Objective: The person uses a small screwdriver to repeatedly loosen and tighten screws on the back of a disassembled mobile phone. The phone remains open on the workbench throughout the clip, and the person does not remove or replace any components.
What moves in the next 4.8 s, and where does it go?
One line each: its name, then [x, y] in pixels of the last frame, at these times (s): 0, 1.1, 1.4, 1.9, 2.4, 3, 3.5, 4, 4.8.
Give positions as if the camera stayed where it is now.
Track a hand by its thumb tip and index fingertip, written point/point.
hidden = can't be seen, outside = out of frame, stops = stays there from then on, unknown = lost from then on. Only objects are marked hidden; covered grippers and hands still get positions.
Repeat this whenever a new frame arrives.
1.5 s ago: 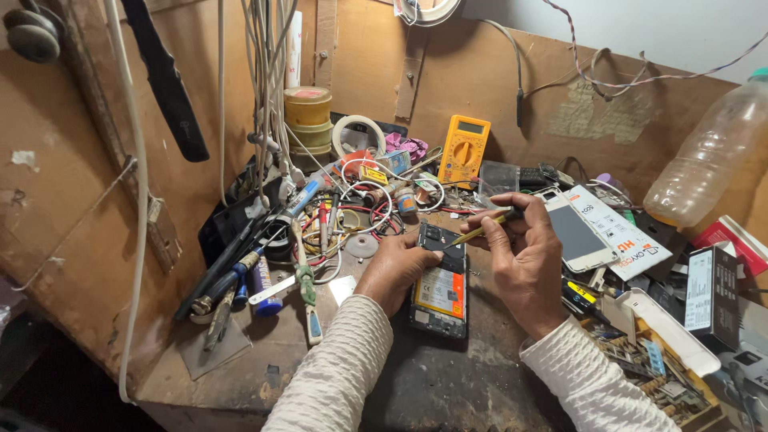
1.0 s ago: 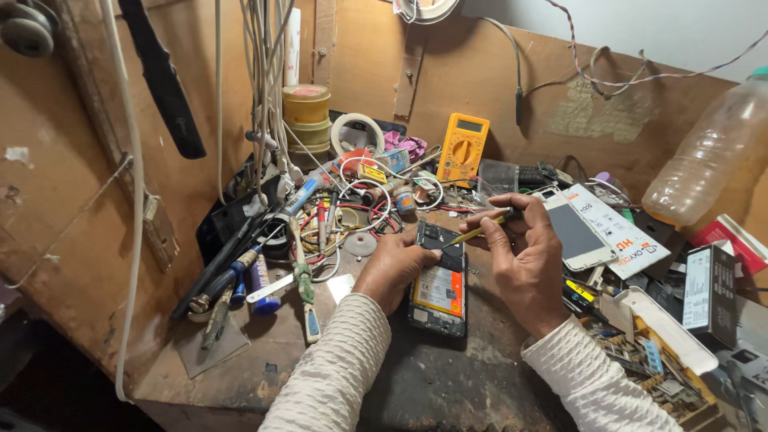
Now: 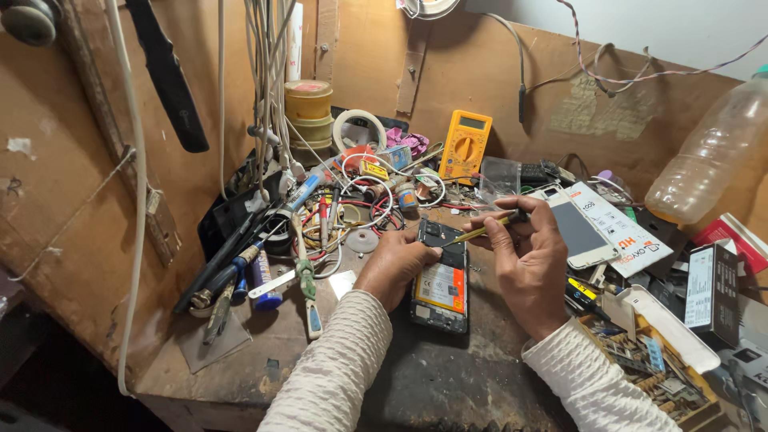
small yellow screwdriver: [484, 229] [471, 224] [468, 219] [469, 213] stops
right hand: [490, 221]/[498, 204] [469, 202]/[490, 201] [461, 215]/[470, 193] [457, 209]/[478, 196] [449, 215]/[463, 194] [452, 214]/[467, 192] [454, 215]/[470, 202] [453, 216]/[475, 201] [445, 212]/[467, 188]

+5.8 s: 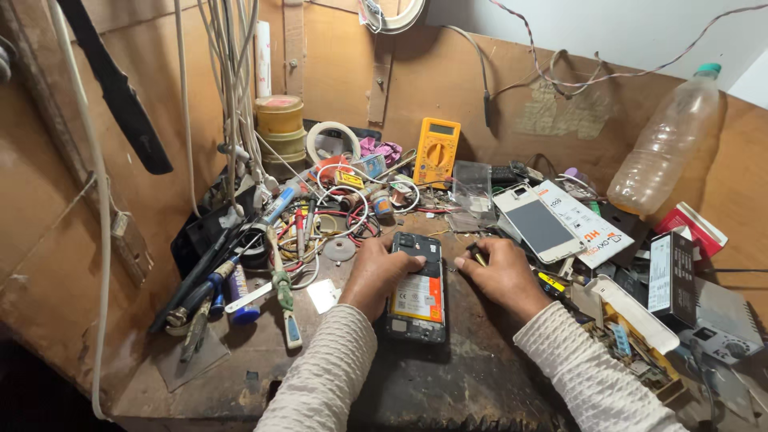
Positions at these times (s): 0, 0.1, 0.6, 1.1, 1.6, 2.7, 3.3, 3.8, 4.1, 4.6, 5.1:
small yellow screwdriver: [479, 257] [477, 257] [475, 260] [482, 265] [491, 262] [474, 236] [441, 236] [441, 238] [457, 239] stops
left hand: [420, 260]/[422, 251] [420, 262]/[422, 254] [420, 259]/[425, 247] [426, 264]/[428, 250] [429, 261]/[433, 246] [431, 268]/[434, 265] [431, 268]/[434, 268] [430, 268]/[436, 264] [433, 270]/[430, 270] stops
right hand: [459, 261]/[471, 258] [457, 263]/[468, 259] [458, 268]/[476, 268] [465, 272]/[477, 261] [474, 270]/[477, 268] [462, 244]/[469, 242] [435, 246]/[443, 238] [429, 247]/[435, 237] [435, 239]/[442, 241] [424, 244]/[438, 240] [428, 245]/[437, 241]

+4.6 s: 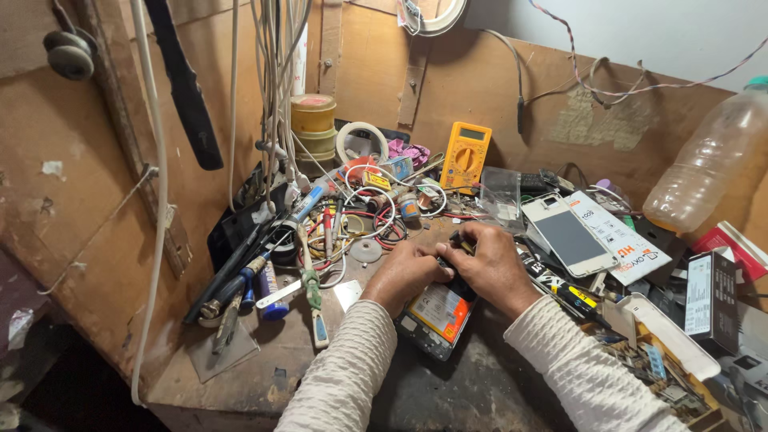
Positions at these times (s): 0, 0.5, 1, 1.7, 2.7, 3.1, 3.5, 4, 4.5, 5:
small yellow screwdriver: [467, 246] [471, 245] [468, 246] [467, 245] [488, 223] [482, 224] [482, 225] [474, 209] [466, 210] [468, 211]
right hand: [442, 248]/[456, 245] [447, 250]/[456, 246] [445, 250]/[452, 248] [444, 245]/[459, 242] [481, 222]/[499, 190] [476, 225]/[493, 194] [475, 225]/[492, 194] [453, 212]/[467, 192] [448, 217]/[466, 197] [449, 220]/[464, 201]

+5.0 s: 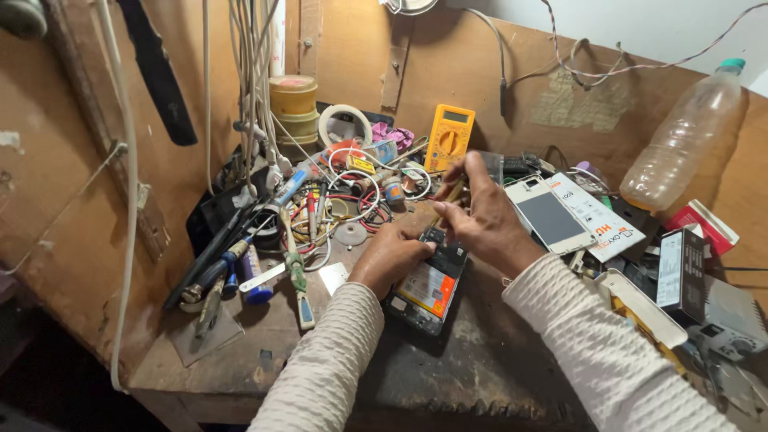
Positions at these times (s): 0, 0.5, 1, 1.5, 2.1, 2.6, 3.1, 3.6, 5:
small yellow screwdriver: [452, 196] [453, 193] [447, 196] [443, 194] [443, 196] [467, 183] [509, 227] [477, 244] [482, 242]
left hand: [429, 249]/[431, 250] [431, 252]/[433, 254] [426, 252]/[427, 253] [433, 251]/[435, 255] [430, 251]/[432, 255] [428, 245]/[433, 241] [432, 246]/[431, 239] [427, 251]/[415, 230] [429, 249]/[412, 225]
right hand: [434, 205]/[449, 185] [434, 204]/[452, 186] [426, 206]/[448, 187] [428, 205]/[439, 182] [425, 206]/[442, 186] [453, 180]/[465, 174] [511, 198]/[507, 217] [460, 251]/[468, 246] [466, 249]/[472, 250]

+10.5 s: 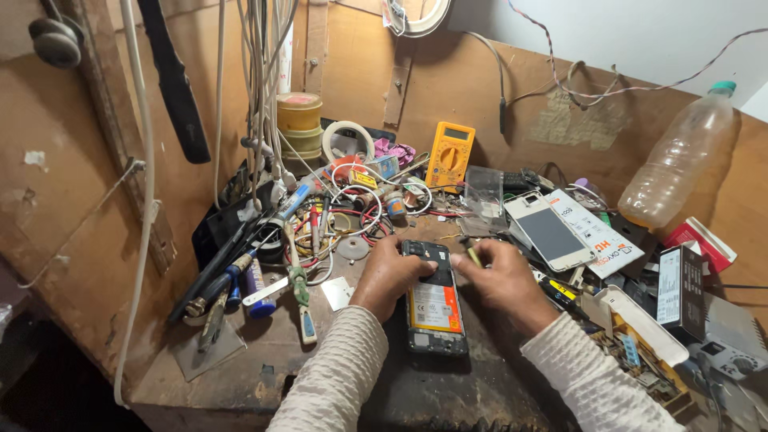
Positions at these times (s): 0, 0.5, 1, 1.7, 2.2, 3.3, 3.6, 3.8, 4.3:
small yellow screwdriver: [473, 256] [513, 221] [484, 235] [480, 252] [481, 252] [472, 234] stops
opened black phone with orange battery: [433, 298] [428, 297] [417, 301] [412, 305] [416, 302] [423, 299] stops
right hand: [457, 260]/[467, 270] [493, 220]/[493, 221] [480, 233]/[494, 214] [475, 248]/[496, 224] [479, 249]/[501, 227] [453, 238]/[475, 221] [457, 237]/[473, 222] [449, 237]/[457, 211] [450, 237]/[470, 222]

